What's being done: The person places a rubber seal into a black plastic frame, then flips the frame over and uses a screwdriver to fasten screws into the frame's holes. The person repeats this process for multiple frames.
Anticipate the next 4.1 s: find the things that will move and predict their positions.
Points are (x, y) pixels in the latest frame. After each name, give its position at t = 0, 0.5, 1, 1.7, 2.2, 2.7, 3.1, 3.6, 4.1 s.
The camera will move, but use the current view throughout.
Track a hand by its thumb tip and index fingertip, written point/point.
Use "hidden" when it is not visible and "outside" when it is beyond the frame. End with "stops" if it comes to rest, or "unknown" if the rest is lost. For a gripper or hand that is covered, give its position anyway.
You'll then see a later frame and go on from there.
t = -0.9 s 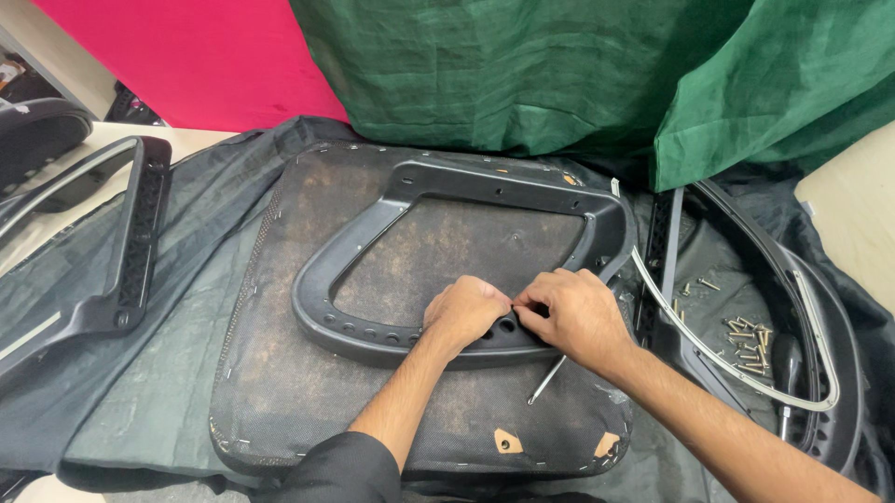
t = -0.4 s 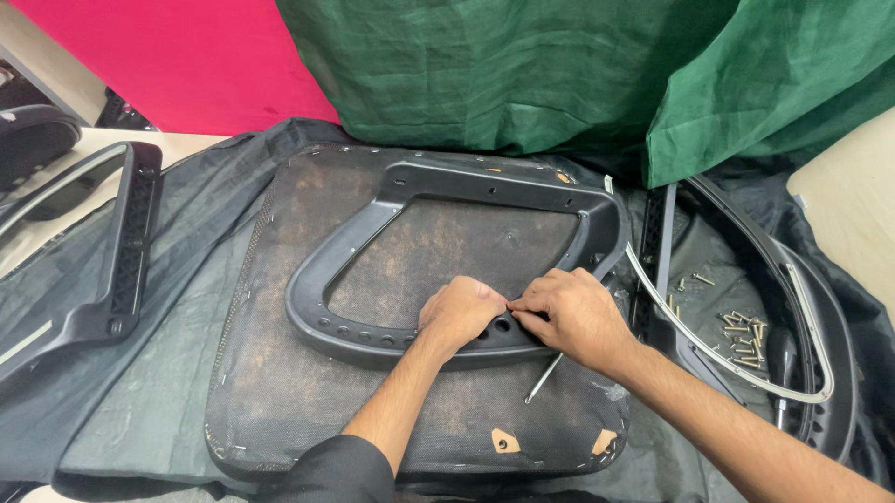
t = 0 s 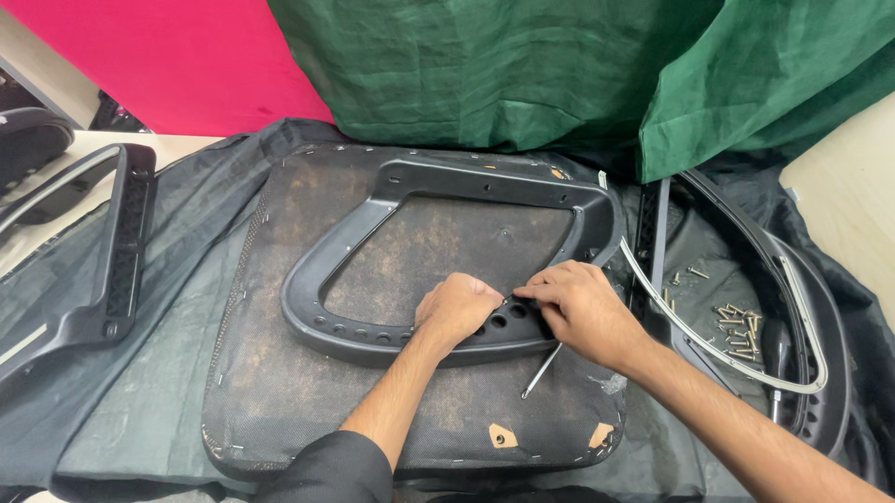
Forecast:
black-handled screwdriver: (555, 352) (572, 331) (630, 307) (564, 234) (557, 233) (556, 233) (561, 235) (566, 236) (562, 244)
right hand: (540, 306)/(518, 293) (588, 315)/(591, 330) (640, 287)/(626, 302) (561, 233)/(561, 222) (552, 230)/(552, 220) (553, 233)/(551, 221) (558, 236)/(557, 227) (561, 239)/(560, 230) (552, 256)/(559, 239)

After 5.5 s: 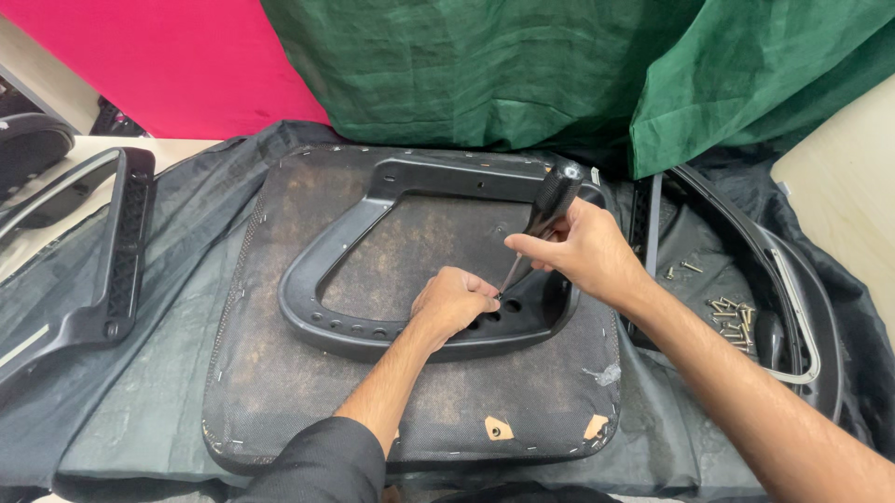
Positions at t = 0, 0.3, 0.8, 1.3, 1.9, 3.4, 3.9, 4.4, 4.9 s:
black-handled screwdriver: (540, 226) (532, 226) (549, 229) (562, 234) (558, 233) (547, 228) (536, 228) (539, 230) (541, 234)
right hand: (515, 244)/(526, 235) (527, 241)/(514, 223) (520, 239)/(528, 240) (539, 243)/(553, 246) (539, 247)/(552, 242) (529, 245)/(537, 231) (533, 243)/(525, 226) (533, 248)/(521, 235) (532, 258)/(517, 241)

